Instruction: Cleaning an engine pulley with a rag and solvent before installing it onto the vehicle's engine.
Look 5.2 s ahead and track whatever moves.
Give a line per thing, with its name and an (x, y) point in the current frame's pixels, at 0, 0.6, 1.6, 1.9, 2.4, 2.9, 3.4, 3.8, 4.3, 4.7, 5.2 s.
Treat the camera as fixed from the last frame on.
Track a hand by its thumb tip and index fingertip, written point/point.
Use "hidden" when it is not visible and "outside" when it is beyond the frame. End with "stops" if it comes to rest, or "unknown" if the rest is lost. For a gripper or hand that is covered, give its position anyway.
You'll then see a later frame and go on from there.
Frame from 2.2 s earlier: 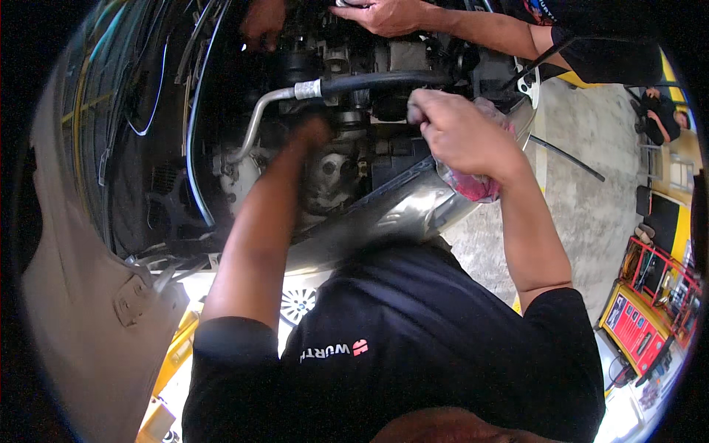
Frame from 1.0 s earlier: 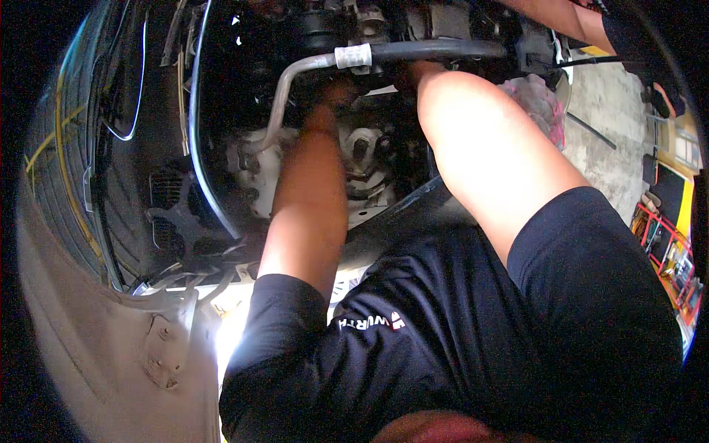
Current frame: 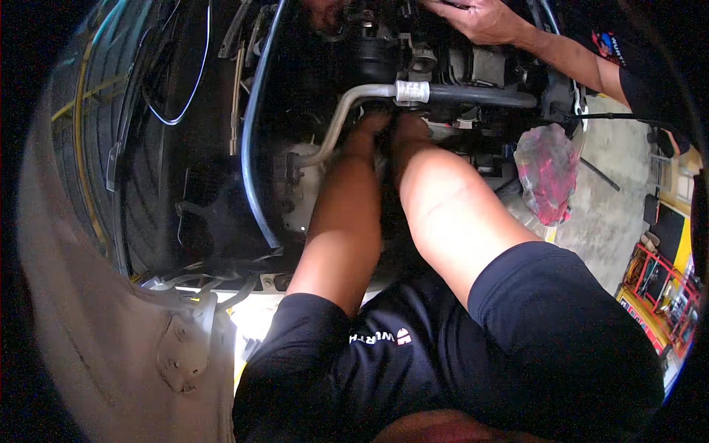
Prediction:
black round engine pulley: (392, 120) (387, 112) (391, 111) (392, 112) (387, 109) (414, 110) (407, 113) (411, 114) (414, 114) (410, 107) (421, 106)
right hand: (396, 122)/(399, 122) (385, 123)/(391, 124) (391, 128)/(395, 126) (389, 123)/(393, 122) (385, 114)/(389, 117) (433, 16)/(421, 16) outside (441, 13)/(424, 3) (427, 44)/(411, 33) (430, 51)/(414, 40) (422, 88)/(421, 77)

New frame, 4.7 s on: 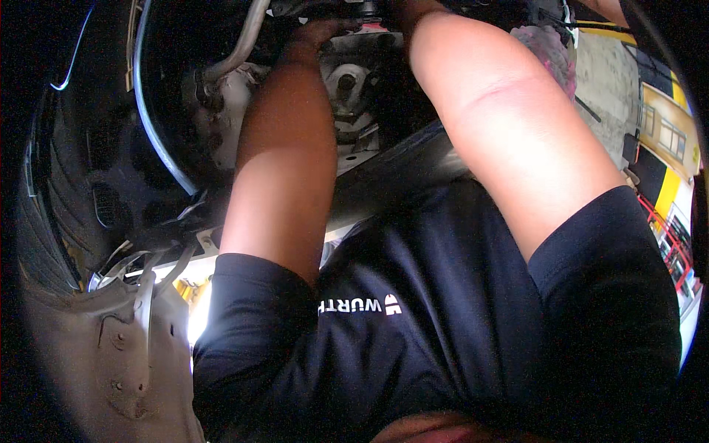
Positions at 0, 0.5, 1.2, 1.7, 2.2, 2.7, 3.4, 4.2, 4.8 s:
black round engine pulley: (366, 19) (379, 17) (377, 19) (376, 16) (382, 16) (364, 19) (376, 13) stops
left hand: (357, 26)/(343, 21) (363, 17)/(347, 13) (366, 17)/(347, 11) (368, 16)/(347, 8) (380, 7)/(370, 16) (373, 15)/(361, 15) (367, 18)/(362, 2) (364, 5)/(366, 3) (368, 5)/(368, 13)
right hand: outside outside outside outside (386, 2)/outside (392, 17)/(389, 10) outside (452, 25)/(447, 27) (388, 10)/(389, 2)

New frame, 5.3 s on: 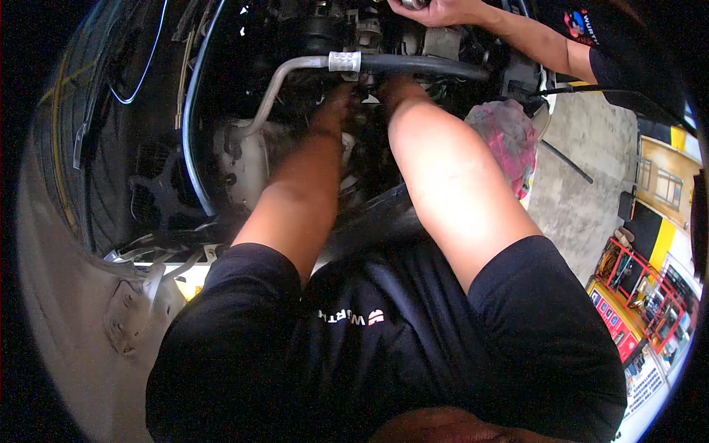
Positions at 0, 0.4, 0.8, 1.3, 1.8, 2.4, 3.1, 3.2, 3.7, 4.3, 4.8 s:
black round engine pulley: (369, 89) (372, 90) (376, 89) (379, 89) (378, 91) (375, 92) (379, 86) (380, 85) (384, 76) (372, 75) (366, 79)
left hand: (370, 84)/(366, 87) (363, 81)/(365, 86) (369, 80)/(371, 87) (377, 80)/(373, 82) (376, 79)/(371, 87) (375, 82)/(372, 90) (372, 83)/(366, 81) (373, 78)/(368, 74) (376, 67)/(370, 60) (355, 62)/(366, 54) (363, 56)/(366, 53)
right hand: (382, 85)/(384, 69) (382, 85)/(382, 63) (371, 70)/(379, 66) (382, 85)/(387, 77) (379, 84)/(382, 74) (380, 87)/(386, 85) (398, 102)/(399, 98) (454, 157)/(454, 126) (465, 295)/(459, 293) (460, 284)/(454, 286) (431, 298)/(427, 299)

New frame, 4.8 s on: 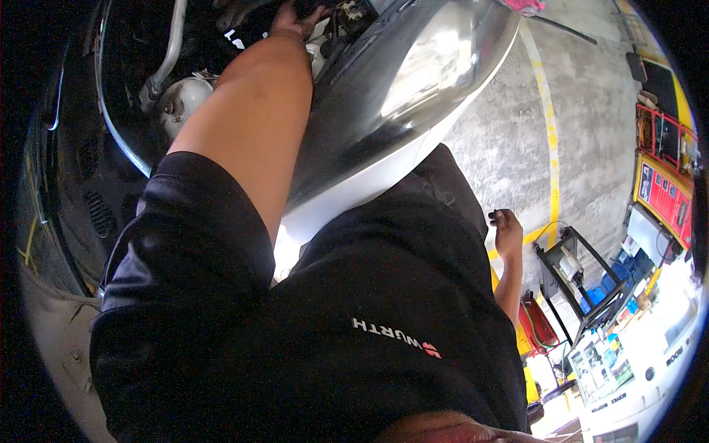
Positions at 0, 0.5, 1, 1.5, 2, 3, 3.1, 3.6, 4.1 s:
black round engine pulley: (310, 9) (300, 11) (303, 28) (312, 25) (324, 27) (318, 24) (318, 25) (318, 21) (331, 17)
left hand: outside (303, 8)/(312, 8) (300, 19)/(312, 21) (301, 16)/(317, 18) (317, 23)/(325, 25) (309, 17)/(324, 19) (302, 20)/(318, 22) (300, 18)/(320, 22) (305, 15)/(321, 18)
right hand: (499, 210)/(495, 213) (300, 9)/(313, 4) (303, 29)/(309, 25) (316, 31)/(317, 26) (329, 15)/(324, 14) (320, 21)/(319, 21) (320, 22)/(319, 24) (309, 32)/(308, 33) (322, 21)/(328, 30)

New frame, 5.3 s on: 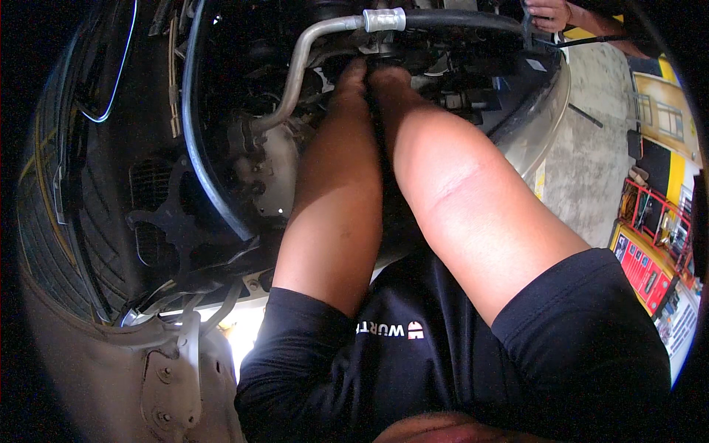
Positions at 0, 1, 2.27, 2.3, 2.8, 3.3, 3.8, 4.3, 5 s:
right hand: (367, 77)/(374, 76) (361, 68)/(363, 69) (363, 75)/(371, 72) (363, 75)/(371, 71) (358, 65)/(367, 53) (358, 71)/(362, 66) (365, 70)/(374, 71) (365, 71)/(370, 69) (361, 70)/(366, 68)

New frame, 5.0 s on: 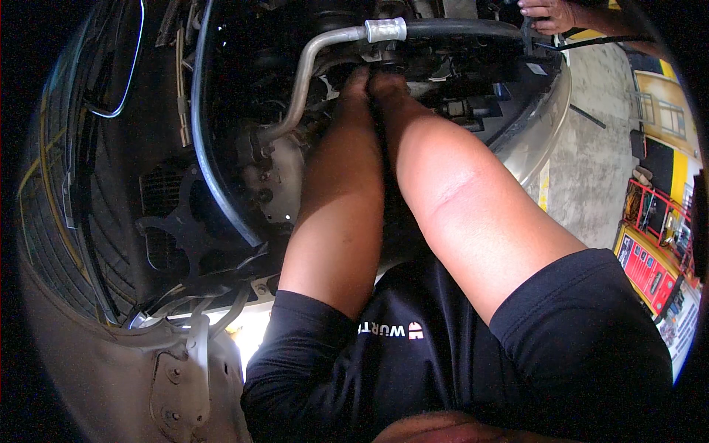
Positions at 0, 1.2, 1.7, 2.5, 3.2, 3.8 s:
black round engine pulley: (387, 70) (384, 68) (380, 69) (377, 74) (370, 71) (382, 75)
right hand: (364, 77)/(370, 75) (372, 78)/(375, 75) (364, 80)/(370, 79) (367, 85)/(368, 87) (363, 82)/(363, 85) (396, 65)/(393, 59)

